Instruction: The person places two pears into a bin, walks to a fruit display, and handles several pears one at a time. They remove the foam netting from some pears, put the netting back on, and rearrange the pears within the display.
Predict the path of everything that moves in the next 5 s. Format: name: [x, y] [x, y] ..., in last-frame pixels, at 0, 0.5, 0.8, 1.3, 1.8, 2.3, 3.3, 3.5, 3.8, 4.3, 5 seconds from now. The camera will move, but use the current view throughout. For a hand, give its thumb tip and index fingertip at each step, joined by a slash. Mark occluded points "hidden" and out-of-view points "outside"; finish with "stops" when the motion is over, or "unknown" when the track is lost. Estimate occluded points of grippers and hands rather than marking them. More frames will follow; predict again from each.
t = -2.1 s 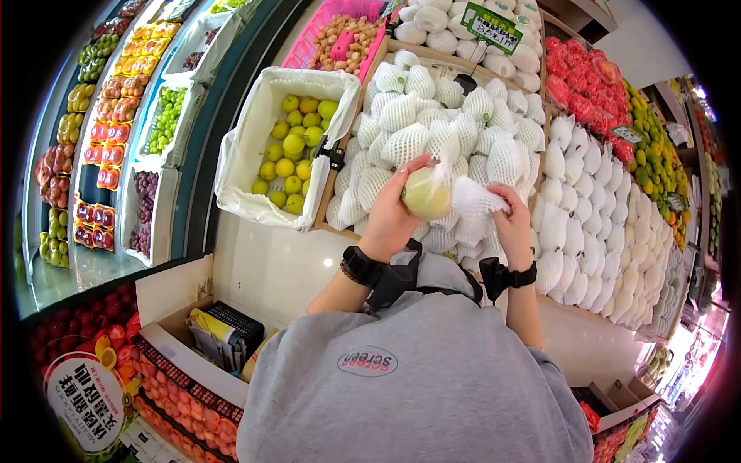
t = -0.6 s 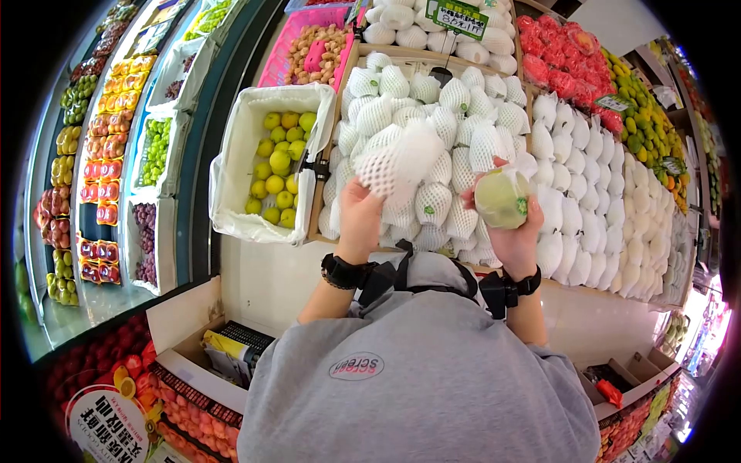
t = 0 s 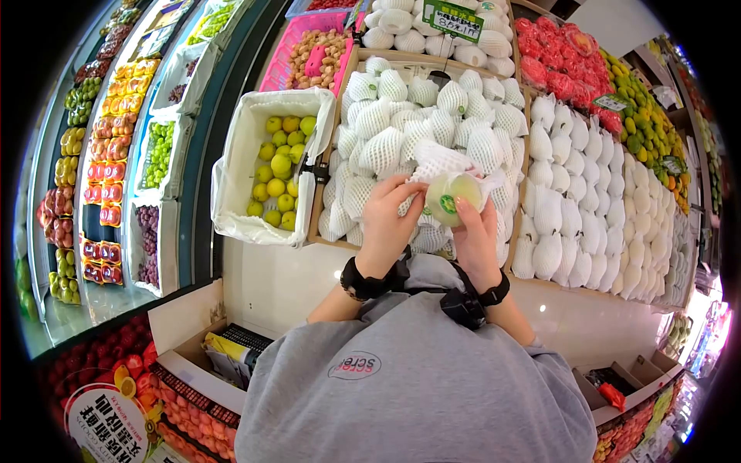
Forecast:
green pear in clear wrap: [454, 198] [450, 191] [438, 192] [419, 202] [408, 199] [431, 206] [440, 216] [419, 188] [429, 154] [481, 62] [414, 74]
white foam net sleeve: [435, 166] [421, 183] [428, 185] [417, 199] [408, 199] [431, 206] [440, 216] [419, 188] [429, 154] [483, 60] [414, 73]
left hand: [420, 196]/[423, 187] [423, 209]/[423, 201] [418, 200]/[414, 189] [409, 195]/[404, 180] [397, 197]/[398, 168] [440, 203]/[452, 173] [432, 181]/[456, 190] [412, 167]/[418, 152] [419, 127]/[413, 103] [423, 90]/[423, 82] [404, 104]/[404, 102]
right hand: [459, 201]/[460, 176] [449, 195]/[463, 170] [429, 204]/[444, 173] [416, 222]/[426, 184] [424, 221]/[430, 189] [457, 226]/[474, 218] [475, 203]/[471, 172] [462, 172]/[455, 158] [424, 156]/[429, 141] [485, 47]/[477, 49] [403, 68]/[419, 69]

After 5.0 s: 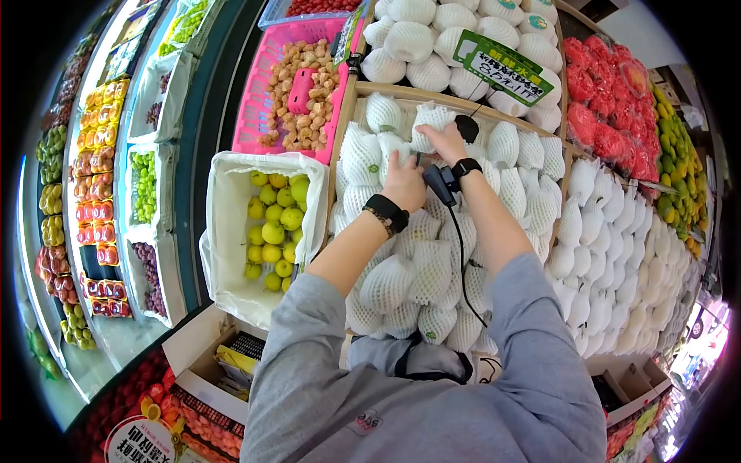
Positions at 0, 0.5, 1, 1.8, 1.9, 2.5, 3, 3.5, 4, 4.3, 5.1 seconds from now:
green pear in clear wrap: [432, 126] [419, 138] [427, 131] hidden hidden hidden [424, 138] stops
white foam net sleeve: [432, 124] [420, 136] [428, 129] hidden hidden hidden [424, 138] stops
pear in white foam net: hidden hidden hidden hidden hidden hidden hidden [486, 171] [500, 111] [557, 241] [463, 308]
left hand: [418, 192]/[418, 182] [402, 185]/[418, 177] [420, 152]/[427, 133] [425, 162]/[432, 146] [428, 165]/[431, 149] [427, 162]/[429, 148] [437, 165]/[457, 144] [445, 176]/[459, 158] [442, 170]/[447, 154] [434, 170]/[437, 155] [465, 159]/[471, 148]
right hand: [419, 128]/[441, 122] [408, 149]/[429, 139] [433, 149]/[437, 133] [450, 172]/[446, 146] [449, 171]/[444, 144] [435, 171]/[443, 135] [452, 160]/[465, 134] [458, 192]/[479, 170] [509, 107]/[493, 105] [527, 280]/[534, 206] [500, 242]/[507, 212]

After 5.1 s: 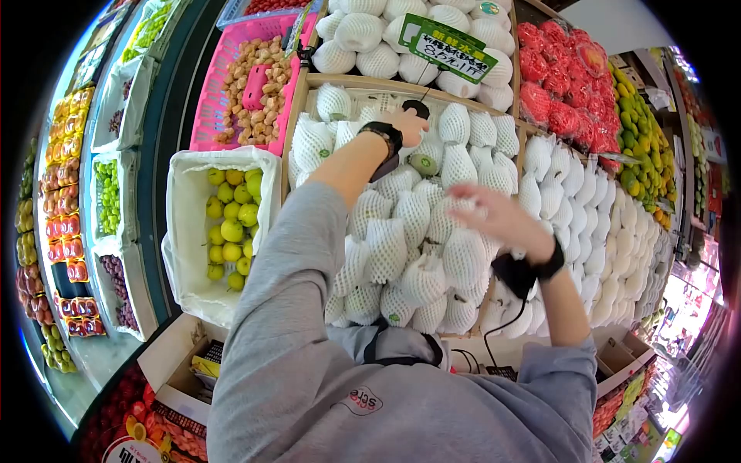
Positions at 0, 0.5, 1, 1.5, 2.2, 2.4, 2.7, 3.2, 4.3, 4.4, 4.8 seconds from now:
green pear in clear wrap: [426, 157] [426, 157] [425, 153] [425, 157] [439, 148] [466, 129] [499, 132] [532, 193] [482, 395] [490, 400] [480, 402]
white foam net sleeve: [428, 152] [428, 152] [427, 153] [425, 154] [436, 145] [457, 123] [493, 125] [525, 179] [317, 454] [341, 450] [386, 425]
left hand: [414, 140]/[421, 129] [413, 148]/[414, 132] [413, 146]/[411, 129] [411, 144]/[408, 127] [414, 148]/[414, 131] [419, 153]/[413, 136] [419, 146]/[411, 132] [441, 118]/[425, 109] [265, 461]/[315, 433] [285, 452]/[343, 432] [373, 417]/[388, 392]
right hand: [451, 211]/[457, 183] [450, 173]/[465, 154] [421, 168]/[424, 141] [428, 166]/[422, 145] [438, 157]/[432, 137] [461, 132]/[457, 112] [506, 134]/[502, 113] [568, 200]/[544, 167] [502, 393]/[468, 390] [510, 395]/[477, 401] [504, 423]/[482, 385]

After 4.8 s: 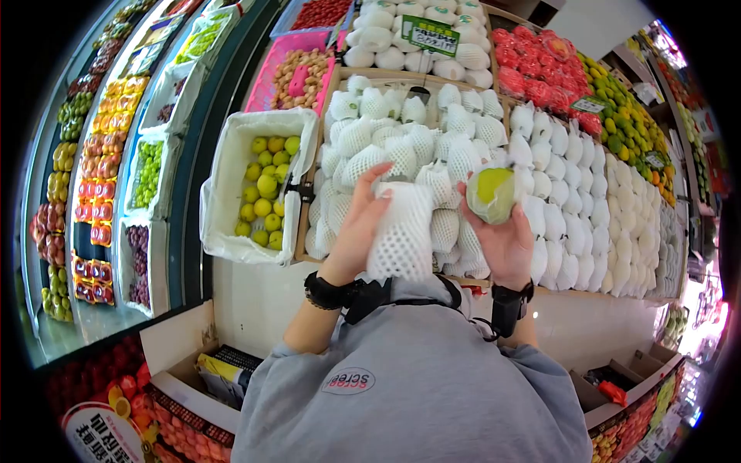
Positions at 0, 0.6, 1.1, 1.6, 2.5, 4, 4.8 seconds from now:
green pear in clear wrap: [492, 194] [481, 215] [449, 207] [466, 201] [447, 228] [390, 186] [411, 195]
white foam net sleeve: [401, 231] [395, 215] [417, 203] [429, 228] [415, 284] [377, 195] [411, 193]
left hand: [386, 194]/[400, 176] [366, 190]/[375, 178] [396, 204]/[402, 184] [426, 239]/[431, 206] [438, 266]/[428, 250] [353, 160]/[392, 165] [373, 168]/[396, 165]
right hand: [523, 198]/[487, 172] [475, 237]/[489, 196] [423, 230]/[454, 182] [464, 204]/[462, 191] [449, 242]/[444, 213] [409, 213]/[420, 196] [434, 173]/[426, 173]

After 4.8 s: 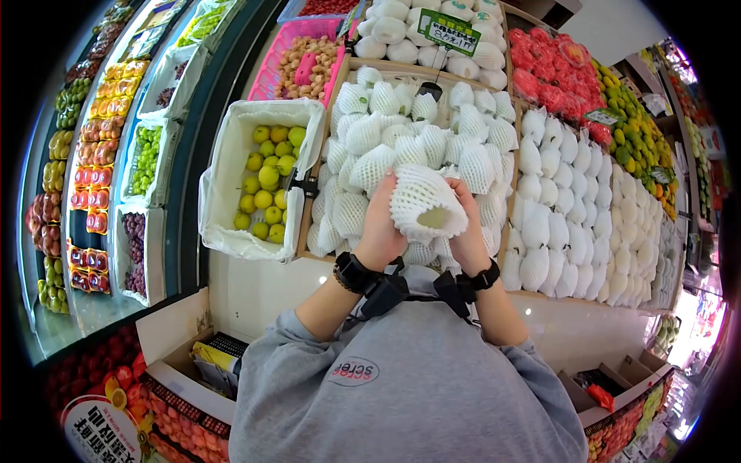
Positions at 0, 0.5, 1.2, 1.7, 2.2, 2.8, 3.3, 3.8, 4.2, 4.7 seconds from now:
green pear in clear wrap: [426, 206] [427, 199] [419, 206] [436, 213] [438, 214] [502, 88] [445, 100] [439, 109] [440, 106] [435, 112]
white foam net sleeve: [426, 204] [422, 193] [416, 198] [435, 209] [437, 210] [501, 83] [445, 99] [439, 107] [440, 105] [435, 111]
left hand: [388, 175]/[412, 174] [408, 170]/[405, 169] [418, 157]/[409, 160] [428, 208]/[422, 188] [433, 226]/[431, 180] [440, 89]/[439, 87] [420, 120]/[431, 115] [414, 117]/[426, 116] [420, 116]/[426, 114] [425, 116]/[430, 114]
right hand: [451, 186]/[442, 183] [440, 208]/[439, 182] [435, 205]/[416, 190] [456, 218]/[424, 197] [451, 216]/[424, 195] [509, 80]/[493, 80] [448, 92]/[446, 100] [431, 114]/[451, 108] [437, 112]/[449, 109] [434, 116]/[445, 112]

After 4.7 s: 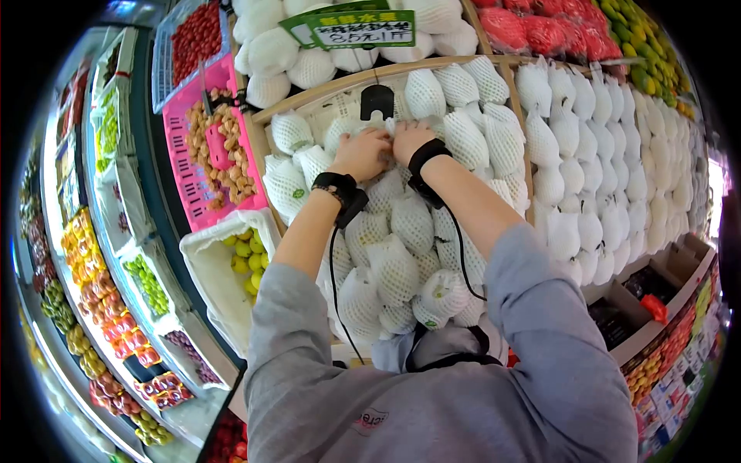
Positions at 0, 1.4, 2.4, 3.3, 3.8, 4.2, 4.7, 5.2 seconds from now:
pear in white foam net: [465, 139] [469, 123] [407, 351] [399, 321] [401, 322] [396, 333] [396, 333] hidden
pear in white foam net: hidden [442, 143] [442, 143] [438, 143] [440, 140] [444, 142] [468, 112] [449, 399]
left hand: [386, 163]/[390, 154] [405, 149]/[394, 122] [416, 370]/[392, 342] [412, 347]/[391, 328] [408, 344]/[392, 327] [384, 351]/[375, 323] [389, 309]/[381, 290] [444, 405]/[417, 385]
right hand: [398, 141]/[409, 124] [456, 109]/[460, 107] [415, 361]/[416, 315] [445, 156]/[427, 127] [454, 156]/[426, 126] [457, 153]/[430, 132] [484, 122]/[450, 100] [454, 414]/[461, 364]

